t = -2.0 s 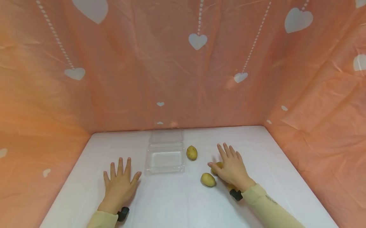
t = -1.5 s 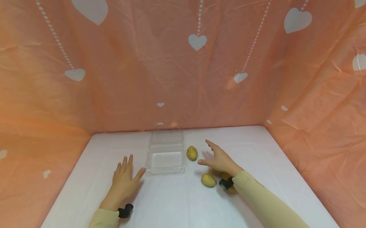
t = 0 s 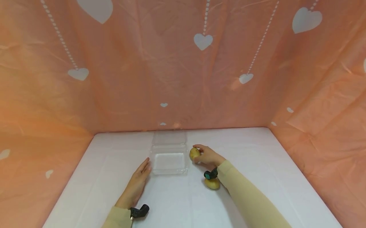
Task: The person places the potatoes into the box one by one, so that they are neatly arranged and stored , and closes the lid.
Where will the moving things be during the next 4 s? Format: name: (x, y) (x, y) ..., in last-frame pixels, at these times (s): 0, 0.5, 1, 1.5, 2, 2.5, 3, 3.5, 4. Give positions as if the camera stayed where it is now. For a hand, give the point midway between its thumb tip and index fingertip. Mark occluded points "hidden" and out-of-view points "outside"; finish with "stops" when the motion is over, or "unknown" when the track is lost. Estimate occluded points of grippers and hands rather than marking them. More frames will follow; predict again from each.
yellow potato: (194, 154) (195, 154) (198, 153) (179, 150) (165, 156) (162, 159) stops
right hand: (191, 154) (192, 156) (194, 153) (175, 151) (162, 157) (160, 159) (157, 159) (170, 153) (198, 169)

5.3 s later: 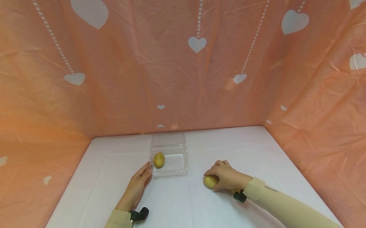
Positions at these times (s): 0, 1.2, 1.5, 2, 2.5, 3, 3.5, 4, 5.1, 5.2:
yellow potato: (210, 181) (185, 152) (174, 152) (168, 153) (169, 158) stops
right hand: (206, 184) (182, 153) (170, 152) (164, 154) (166, 158) (166, 158) (173, 155) (209, 161) (234, 185) (234, 187)

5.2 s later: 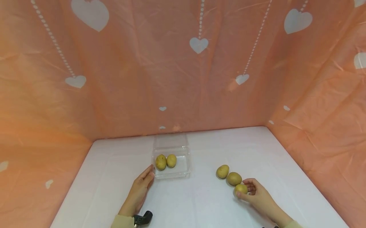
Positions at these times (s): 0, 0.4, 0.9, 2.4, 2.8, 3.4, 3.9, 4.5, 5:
yellow potato: (241, 190) (241, 190) (241, 189) (200, 160) (187, 157) (182, 158) (181, 159) stops
right hand: (238, 189) (237, 191) (237, 190) (197, 161) (184, 158) (179, 158) (178, 159) (181, 157) (206, 164)

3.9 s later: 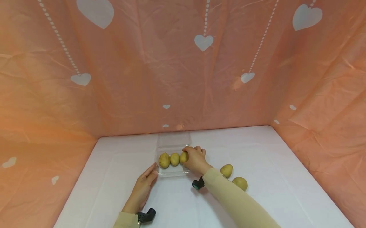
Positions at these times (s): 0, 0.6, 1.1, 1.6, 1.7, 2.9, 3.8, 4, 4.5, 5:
brownish yellow potato: (240, 184) (240, 184) (240, 184) (240, 184) (240, 184) (240, 185) (219, 176) (214, 173) (204, 165) (187, 159)
right hand: (181, 158) (184, 155) (210, 164) (230, 173) (231, 175) (234, 183) (214, 176) (209, 173) (198, 166) (182, 159)

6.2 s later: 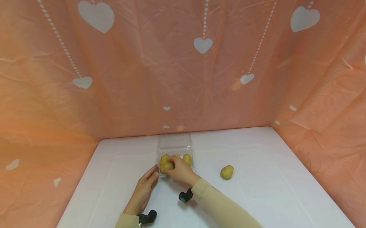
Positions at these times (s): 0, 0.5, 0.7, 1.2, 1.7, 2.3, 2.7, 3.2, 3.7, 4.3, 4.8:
yellow potato: (227, 172) (227, 172) (227, 172) (227, 172) (227, 172) (227, 172) (227, 171) (227, 171) (227, 172) (205, 158) (182, 164)
right hand: (163, 166) (163, 169) (163, 168) (180, 163) (208, 164) (221, 168) (223, 170) (221, 170) (219, 171) (199, 156) (176, 163)

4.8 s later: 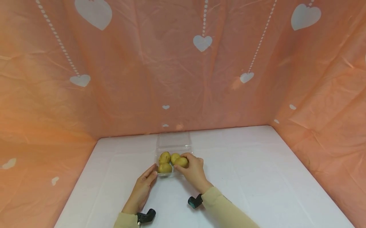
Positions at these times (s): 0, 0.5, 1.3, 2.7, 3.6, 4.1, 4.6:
yellow potato: (181, 163) (180, 165) (180, 165) (184, 173) stops
right hand: (175, 162) (173, 164) (174, 163) (180, 161) (187, 147) stops

